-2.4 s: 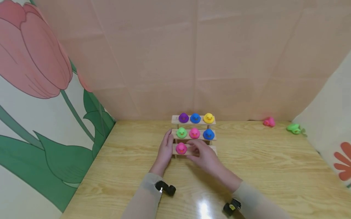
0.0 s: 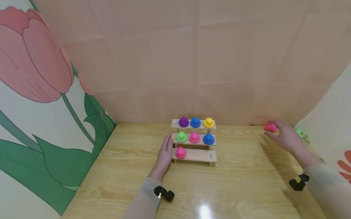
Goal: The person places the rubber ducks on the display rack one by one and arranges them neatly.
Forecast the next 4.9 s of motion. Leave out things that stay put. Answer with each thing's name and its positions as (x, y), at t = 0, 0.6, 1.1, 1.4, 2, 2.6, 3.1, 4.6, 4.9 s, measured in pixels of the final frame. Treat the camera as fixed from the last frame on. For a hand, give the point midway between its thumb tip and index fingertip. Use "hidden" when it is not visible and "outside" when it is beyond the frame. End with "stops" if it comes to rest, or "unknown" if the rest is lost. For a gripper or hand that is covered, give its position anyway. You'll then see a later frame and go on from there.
pink rubber duck: (270, 128) (270, 127) (271, 127) (271, 129) (271, 132) (272, 136) (272, 138) (243, 145) (237, 146)
right hand: (272, 125) (273, 125) (273, 127) (274, 128) (275, 130) (277, 134) (274, 137) (246, 146) (241, 147)

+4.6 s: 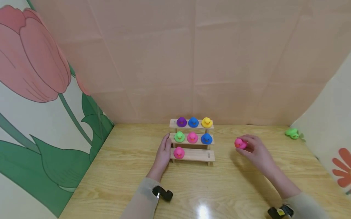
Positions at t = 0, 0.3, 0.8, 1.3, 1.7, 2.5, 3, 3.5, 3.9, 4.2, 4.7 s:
pink rubber duck: (240, 144) (234, 145) (223, 150) (209, 155) (201, 156) (194, 155) stops
right hand: (243, 145) (238, 146) (227, 152) (214, 155) (206, 158) (199, 157) (199, 157) (199, 156) (199, 155) (203, 156) (230, 155)

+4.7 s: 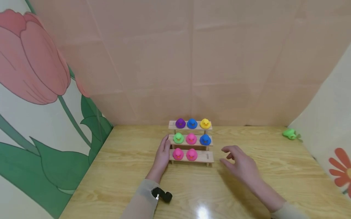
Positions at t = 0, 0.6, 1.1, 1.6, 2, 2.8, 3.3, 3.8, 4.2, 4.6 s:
green rubber duck: (290, 134) (290, 134) (290, 134) (290, 134) (289, 135) (289, 135) (288, 134) (284, 135) stops
right hand: (228, 156) (263, 140) (286, 133) (293, 133) (292, 132) (293, 134) (292, 132) (289, 134) (289, 136) (286, 135)

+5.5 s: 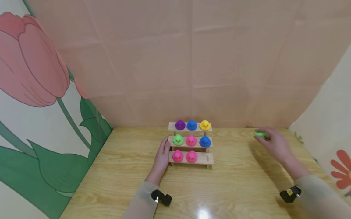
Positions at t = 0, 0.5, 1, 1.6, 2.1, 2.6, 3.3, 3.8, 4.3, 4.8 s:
green rubber duck: (261, 135) (254, 135) (248, 137) (244, 138) (238, 140) (227, 147) (212, 158) (207, 159) stops
right hand: (262, 134) (257, 133) (250, 135) (246, 137) (240, 140) (231, 150) (216, 160) (212, 161) stops

